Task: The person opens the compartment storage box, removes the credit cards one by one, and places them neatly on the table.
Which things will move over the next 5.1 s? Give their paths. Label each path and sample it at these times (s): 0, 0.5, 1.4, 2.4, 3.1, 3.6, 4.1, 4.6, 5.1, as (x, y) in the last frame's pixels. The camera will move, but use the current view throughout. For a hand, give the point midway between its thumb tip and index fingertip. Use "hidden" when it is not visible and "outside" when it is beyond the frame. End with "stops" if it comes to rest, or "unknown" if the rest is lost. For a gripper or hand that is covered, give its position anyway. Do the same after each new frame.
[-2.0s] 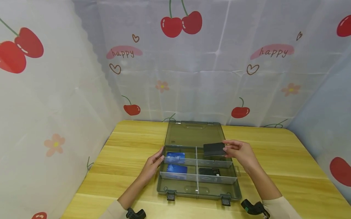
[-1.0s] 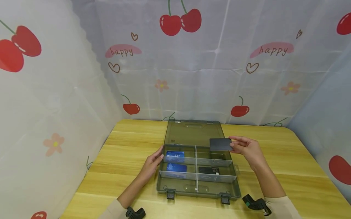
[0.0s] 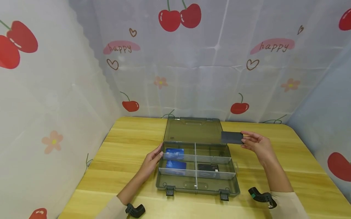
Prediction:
plain black card: (233, 138) (236, 137) (245, 137) (248, 143) (247, 146) (248, 145) (249, 147) stops
right hand: (243, 135) (247, 134) (256, 135) (257, 141) (257, 145) (259, 146) (260, 147) stops

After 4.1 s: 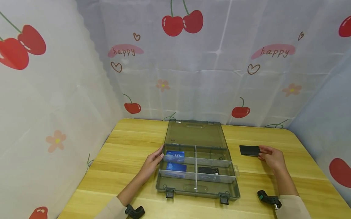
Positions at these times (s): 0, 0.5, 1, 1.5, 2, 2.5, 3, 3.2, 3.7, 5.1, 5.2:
right hand: (261, 151) (262, 150) (264, 150) (265, 150) (263, 143) (260, 138) (255, 136) (253, 136) (243, 137) (226, 163) (226, 164)

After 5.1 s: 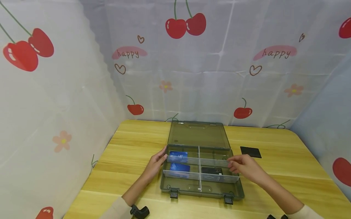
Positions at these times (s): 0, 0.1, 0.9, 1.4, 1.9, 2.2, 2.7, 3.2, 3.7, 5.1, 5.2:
right hand: (230, 163) (229, 164) (226, 165) (222, 164) (222, 164) (222, 164) (222, 164) (222, 164) (220, 163) (214, 164) (214, 164)

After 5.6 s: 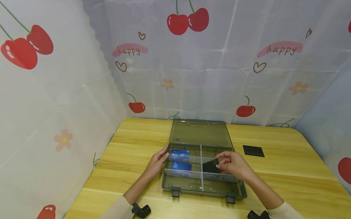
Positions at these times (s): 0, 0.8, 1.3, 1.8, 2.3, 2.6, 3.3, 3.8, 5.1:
black credit card with chip: (212, 167) (216, 160) (222, 153) (228, 149) (234, 146) (239, 144) (247, 141) (251, 140) (261, 139)
right hand: (217, 163) (225, 153) (232, 148) (239, 143) (244, 141) (249, 139) (258, 137) (263, 137) (273, 135)

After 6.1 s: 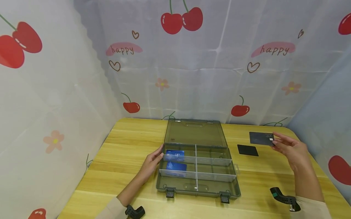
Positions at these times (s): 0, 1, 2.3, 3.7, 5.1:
black credit card with chip: (262, 139) (267, 141) (270, 148) (270, 151) (268, 151)
right hand: (273, 136) (277, 140) (281, 149) stops

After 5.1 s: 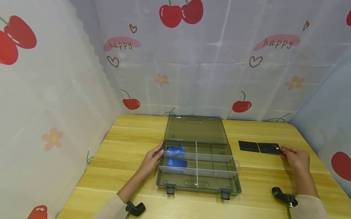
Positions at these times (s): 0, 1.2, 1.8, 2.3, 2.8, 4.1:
right hand: (282, 148) (283, 147) (282, 142) (279, 135) (274, 132) (261, 131)

